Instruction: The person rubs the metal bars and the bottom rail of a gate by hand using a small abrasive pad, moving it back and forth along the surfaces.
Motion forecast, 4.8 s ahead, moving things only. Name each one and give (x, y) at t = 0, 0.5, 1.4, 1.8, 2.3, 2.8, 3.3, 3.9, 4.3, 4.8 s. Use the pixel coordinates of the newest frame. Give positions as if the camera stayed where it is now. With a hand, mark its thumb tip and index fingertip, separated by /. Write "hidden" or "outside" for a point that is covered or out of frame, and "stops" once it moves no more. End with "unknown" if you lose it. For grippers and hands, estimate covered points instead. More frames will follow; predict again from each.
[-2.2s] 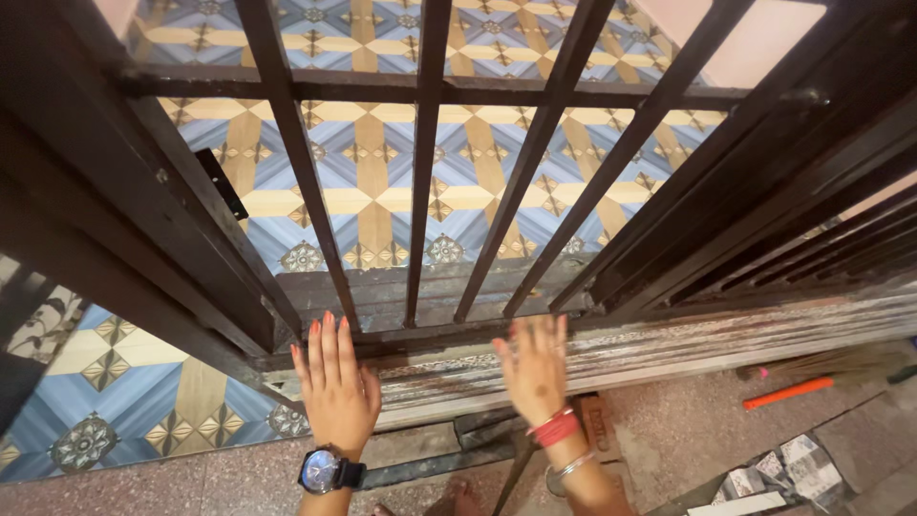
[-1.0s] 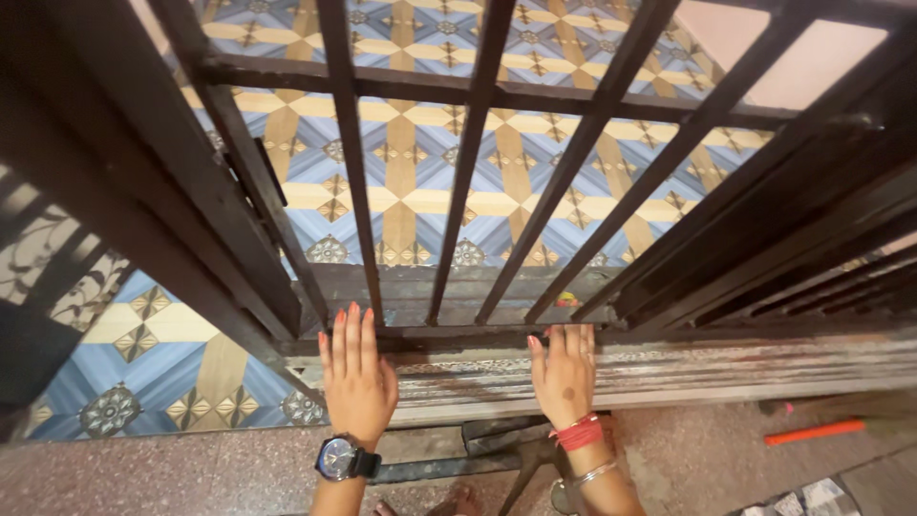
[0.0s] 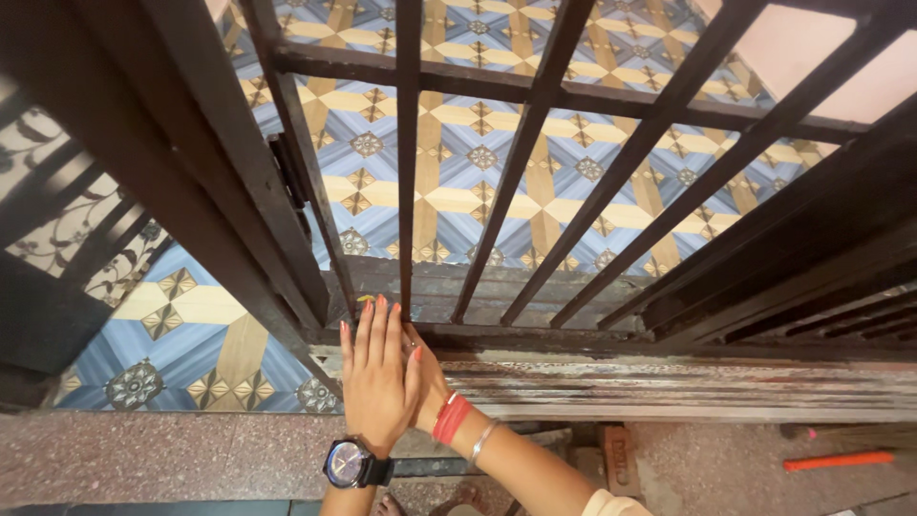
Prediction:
small yellow-green multicolored scrubbing pad: (365, 300) (367, 299) (369, 297) (429, 289) (487, 308) (550, 329) (617, 351) (605, 318) (613, 315) (603, 319)
right hand: (365, 377)/(357, 332) (432, 390)/(451, 339) (372, 374)/(364, 321) (415, 347)/(428, 308) (550, 340)/(573, 323) (431, 366)/(448, 325) (615, 365)/(621, 348) (622, 334)/(616, 294) (633, 328)/(618, 317) (613, 318)/(592, 306)

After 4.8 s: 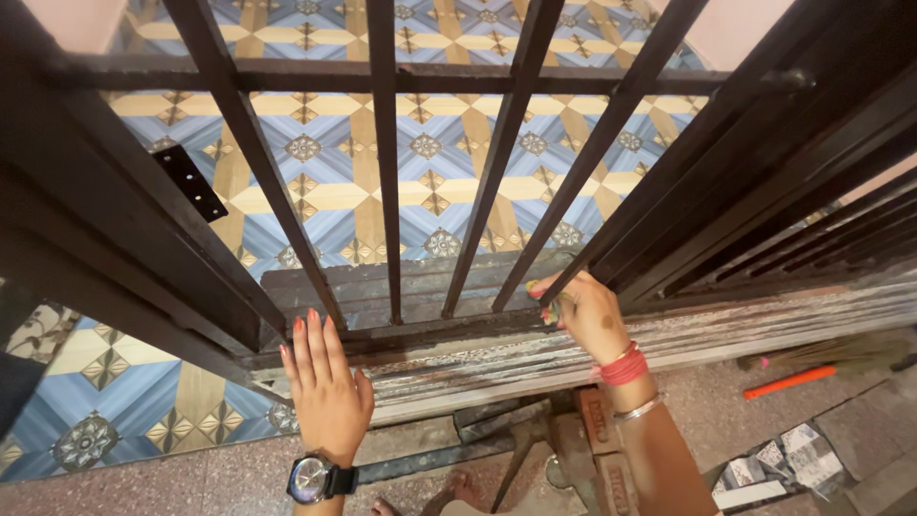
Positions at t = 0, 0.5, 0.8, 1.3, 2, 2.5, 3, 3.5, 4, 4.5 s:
small yellow-green multicolored scrubbing pad: (549, 300) (566, 297) (559, 301) (553, 318) (562, 287) (565, 297) (618, 290) (572, 276) (568, 272) (651, 161)
left hand: (357, 370)/(325, 320) (359, 370)/(326, 319) (356, 372)/(326, 321) (377, 362)/(342, 316) (406, 266)/(386, 225) (411, 269)/(382, 224) (408, 277)/(375, 236) (399, 272)/(361, 230) stops
right hand: (559, 297)/(537, 288) (572, 305)/(564, 290) (574, 301)/(567, 290) (572, 308)/(569, 291) (567, 292)/(563, 276) (576, 303)/(568, 288) (624, 295)/(634, 277) (547, 300)/(612, 260) (563, 258)/(590, 238) (646, 136)/(661, 117)

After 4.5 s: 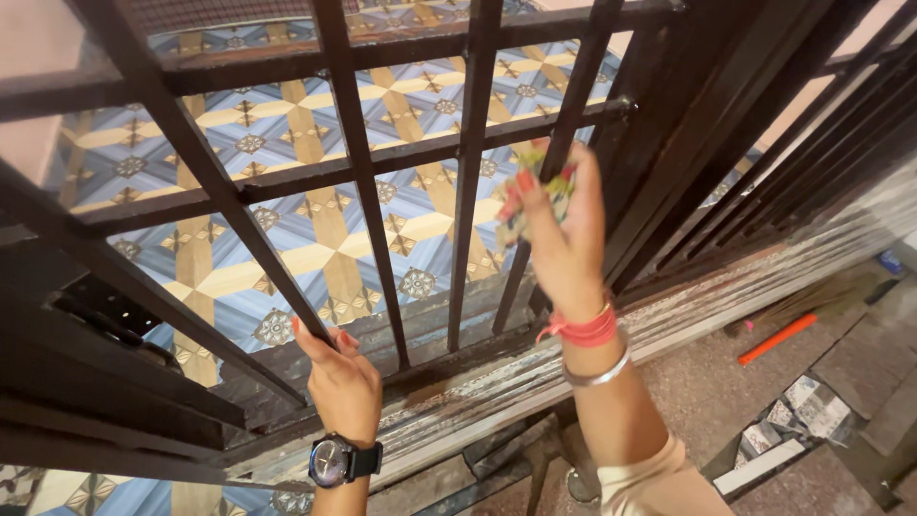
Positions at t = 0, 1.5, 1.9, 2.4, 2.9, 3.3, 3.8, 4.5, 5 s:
small yellow-green multicolored scrubbing pad: (536, 192) (531, 236) (549, 198) (510, 305) (511, 302) (536, 228) (551, 192) (519, 312) (577, 171)
left hand: (344, 340)/(294, 316) (353, 331)/(309, 309) (354, 344)/(309, 309) (356, 337)/(310, 311) (360, 339)/(313, 311) (357, 338)/(311, 316) stops
right hand: (524, 173)/(534, 151) (515, 207)/(524, 203) (533, 155)/(533, 143) (494, 290)/(502, 276) (509, 300)/(522, 273) (535, 216)/(538, 189) (538, 181)/(551, 146) (524, 311)/(537, 280) (573, 184)/(580, 168)

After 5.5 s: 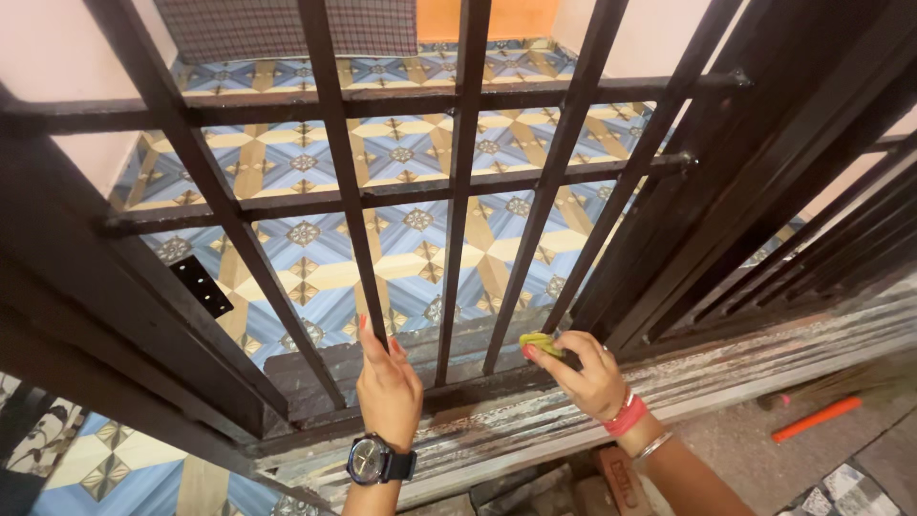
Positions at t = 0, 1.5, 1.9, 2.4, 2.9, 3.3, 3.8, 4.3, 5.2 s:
small yellow-green multicolored scrubbing pad: (540, 345) (582, 220) (525, 354) (554, 209) (501, 343) (535, 220) (492, 275) (482, 349) (490, 349)
right hand: (537, 357)/(536, 345) (577, 242)/(577, 217) (537, 371)/(517, 350) (559, 229)/(535, 202) (514, 354)/(484, 341) (542, 237)/(524, 209) (503, 298)/(495, 269) (500, 371)/(474, 347) (499, 361)/(488, 351)

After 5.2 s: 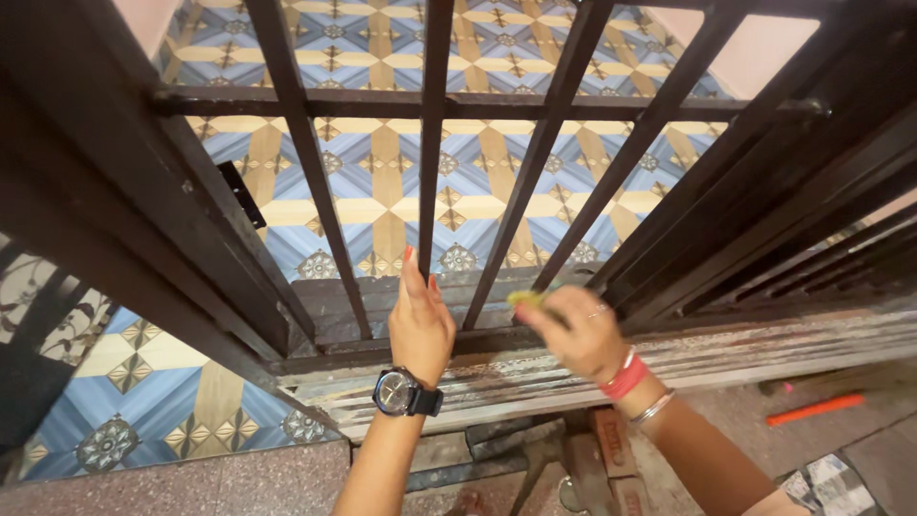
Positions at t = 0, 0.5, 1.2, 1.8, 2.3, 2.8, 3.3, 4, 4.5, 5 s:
small yellow-green multicolored scrubbing pad: (527, 302) (660, 163) (533, 352) (548, 329) (559, 324) (540, 180) (533, 176) (528, 198) (475, 323) (504, 171)
left hand: (430, 287)/(402, 254) (431, 290)/(403, 254) (432, 289)/(404, 252) (432, 285)/(404, 250) (433, 285)/(406, 251) (430, 284)/(402, 252) (431, 286)/(403, 252) (447, 283)/(411, 241) (451, 284)/(413, 244) (456, 291)/(411, 246)
right hand: (533, 316)/(526, 304) (655, 172)/(670, 159) (551, 337)/(553, 318) (559, 359)/(568, 303) (567, 330)/(583, 301) (537, 183)/(552, 175) (541, 194)/(526, 166) (544, 209)/(526, 193) (490, 342)/(474, 327) (514, 231)/(501, 179)

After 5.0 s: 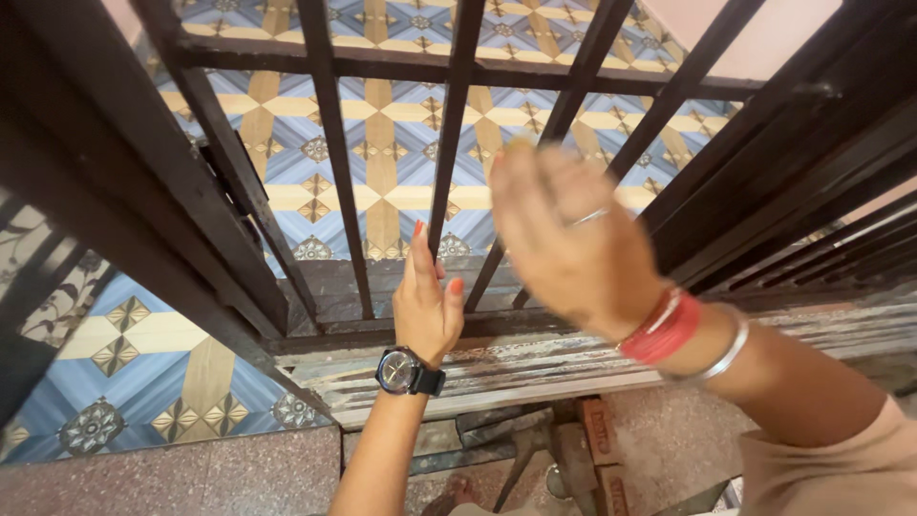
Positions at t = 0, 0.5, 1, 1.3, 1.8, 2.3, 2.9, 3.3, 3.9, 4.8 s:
small yellow-green multicolored scrubbing pad: (519, 149) (525, 125) (521, 117) (469, 255) (534, 130) (501, 274) (477, 264) (520, 153) (482, 301) (485, 223)
left hand: (459, 275)/(415, 228) (465, 286)/(417, 226) (464, 288)/(415, 223) (462, 286)/(419, 220) (461, 285)/(417, 221) (468, 283)/(421, 222) (464, 283)/(421, 219) (466, 283)/(420, 223) (466, 281)/(419, 222) (462, 296)/(417, 240)
right hand: (525, 210)/(515, 157) (529, 195)/(520, 145) (527, 149)/(529, 122) (478, 290)/(460, 252) (573, 154)/(558, 140) (508, 283)/(516, 265) (491, 296)/(480, 261) (551, 183)/(533, 146) (492, 312)/(482, 299) (507, 236)/(495, 216)

